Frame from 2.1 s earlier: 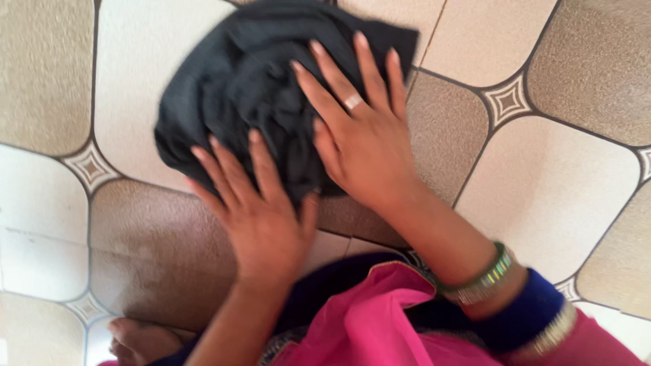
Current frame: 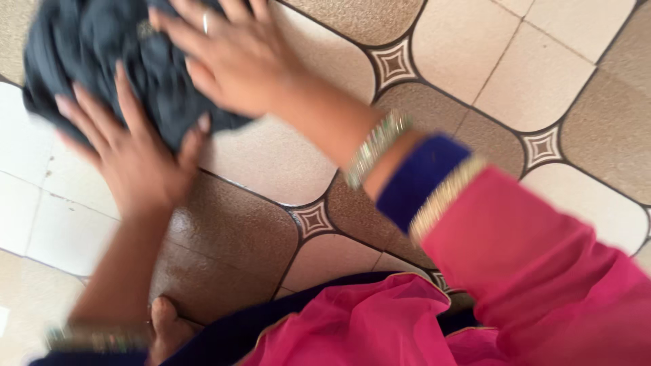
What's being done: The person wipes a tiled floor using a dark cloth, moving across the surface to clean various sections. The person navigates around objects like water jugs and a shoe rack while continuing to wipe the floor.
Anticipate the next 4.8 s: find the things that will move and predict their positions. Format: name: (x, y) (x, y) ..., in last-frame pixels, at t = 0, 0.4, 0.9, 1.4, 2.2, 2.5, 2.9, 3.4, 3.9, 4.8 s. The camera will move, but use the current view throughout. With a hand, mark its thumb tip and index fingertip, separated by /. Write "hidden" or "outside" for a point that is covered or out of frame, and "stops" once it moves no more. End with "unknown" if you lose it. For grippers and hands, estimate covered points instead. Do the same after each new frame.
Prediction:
dark cloth: (127, 61) (308, 119) (151, 3) (311, 85) outside outside outside outside outside outside
left hand: (211, 121)/(115, 68) (347, 202)/(279, 140) (216, 63)/outside (387, 141)/(304, 112) (521, 103)/(512, 14) (649, 62)/outside outside outside outside outside
right hand: (190, 79)/(153, 34) (342, 131)/(324, 82) (206, 19)/outside (364, 73)/(332, 69) (591, 34)/outside outside outside outside outside outside

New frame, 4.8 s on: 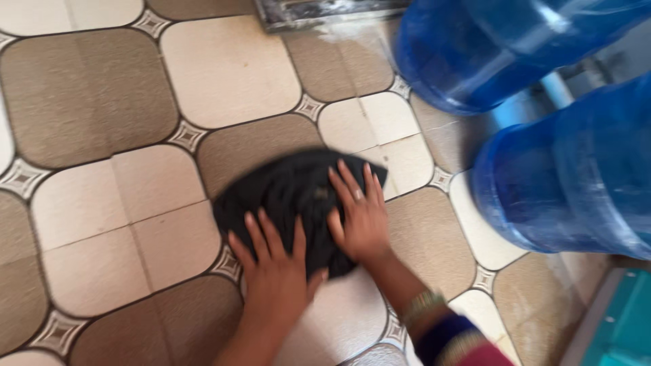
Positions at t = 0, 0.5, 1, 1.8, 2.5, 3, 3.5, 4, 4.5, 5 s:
dark cloth: (300, 206) (350, 218) (370, 278) (235, 178) (28, 360) (125, 207) outside (47, 317) outside outside
left hand: (324, 277)/(298, 220) (347, 285)/(340, 228) (368, 349)/(367, 289) (231, 239)/(207, 178) outside/(36, 365) (149, 279)/(108, 224) outside outside/(4, 360) outside outside
right hand: (337, 213)/(336, 172) (382, 233)/(391, 199) (402, 295)/(415, 254) (262, 191)/(276, 150) (92, 346)/(40, 314) (168, 214)/(160, 169) outside (117, 316)/(90, 285) (17, 326)/outside outside

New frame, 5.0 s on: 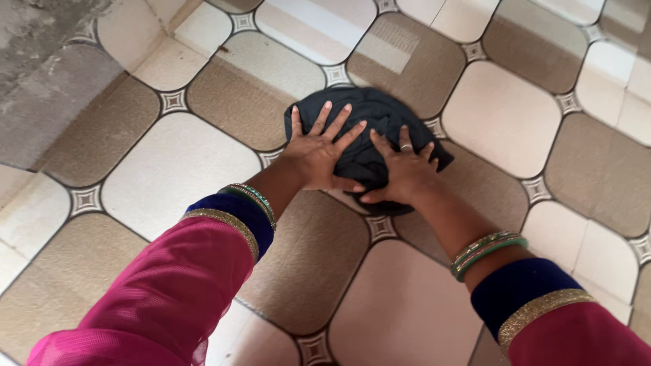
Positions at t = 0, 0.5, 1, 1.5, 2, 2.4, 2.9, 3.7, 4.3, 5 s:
dark cloth: (368, 140) (331, 257) (376, 213) (265, 231) (414, 274) (340, 166) (340, 304) outside (565, 314) (489, 304)
left hand: (360, 196)/(365, 123) (346, 331)/(329, 251) (363, 273)/(376, 195) (279, 289)/(264, 211) (389, 332)/(417, 253) (340, 223)/(339, 147) outside/(337, 287) outside outside/(589, 322) outside/(502, 306)
right hand: (366, 205)/(374, 131) (352, 339)/(346, 253) (365, 284)/(397, 201) (285, 305)/(288, 228) (390, 347)/(443, 268) (335, 235)/(359, 168) outside/(372, 295) outside outside/(637, 354) outside/(530, 321)

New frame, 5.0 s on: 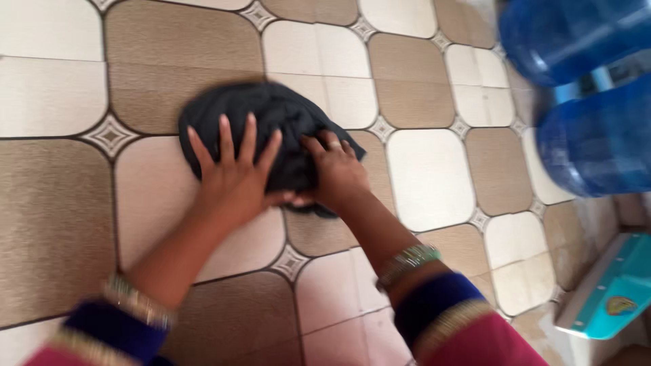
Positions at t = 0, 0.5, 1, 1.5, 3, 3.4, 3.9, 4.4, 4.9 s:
dark cloth: (273, 140) (286, 200) (367, 196) (350, 244) (398, 297) (471, 237) (459, 283) (385, 246) (239, 293)
left hand: (292, 201)/(281, 136) (301, 259)/(293, 192) (371, 250)/(370, 194) (344, 305)/(349, 242) (406, 347)/(420, 292) (490, 295)/(482, 240) (459, 343)/(468, 296) (377, 296)/(389, 248) (247, 339)/(237, 279)
right hand: (295, 212)/(307, 139) (311, 266)/(322, 193) (376, 251)/(398, 196) (359, 305)/(380, 257) (406, 334)/(417, 281) (488, 272)/(489, 227) (466, 326)/(487, 287) (396, 286)/(418, 241) (271, 315)/(271, 257)

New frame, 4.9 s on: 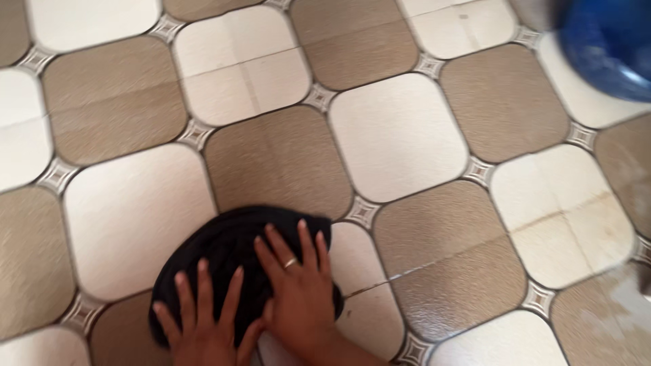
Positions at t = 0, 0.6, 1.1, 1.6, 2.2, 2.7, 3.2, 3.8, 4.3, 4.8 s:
dark cloth: (244, 274) (205, 237) (306, 270) (142, 339) (247, 283) (118, 272) (56, 331) (140, 339) outside outside
left hand: (266, 315)/(242, 263) (252, 278)/(197, 238) (328, 334)/(297, 274) outside/(136, 340) outside/(243, 292) (125, 357)/(90, 295) outside outside/(130, 364) outside outside
right hand: (276, 290)/(262, 237) (253, 253)/(226, 211) (332, 305)/(333, 259) (192, 351)/(160, 310) (267, 329)/(258, 265) (156, 309)/(121, 247) outside/(47, 308) (182, 323)/(163, 294) outside outside

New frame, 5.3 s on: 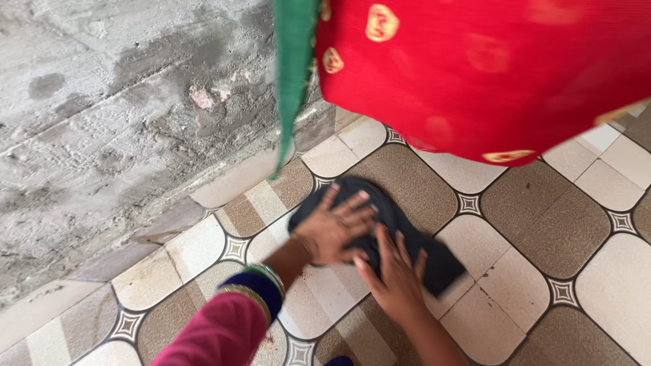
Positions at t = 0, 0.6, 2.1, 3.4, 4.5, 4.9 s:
dark cloth: (374, 226) (284, 272) (314, 310) (240, 267) (322, 265) (318, 302)
left hand: (363, 259)/(373, 222) (294, 307)/(290, 262) (312, 354)/(305, 304) (235, 300)/(233, 260) (359, 283)/(343, 243) (313, 297)/(292, 255)
right hand: (357, 262)/(383, 226) (295, 316)/(303, 278) (328, 359)/(332, 308) (256, 317)/(256, 269) (403, 349)/(415, 315) (398, 300)/(431, 280)

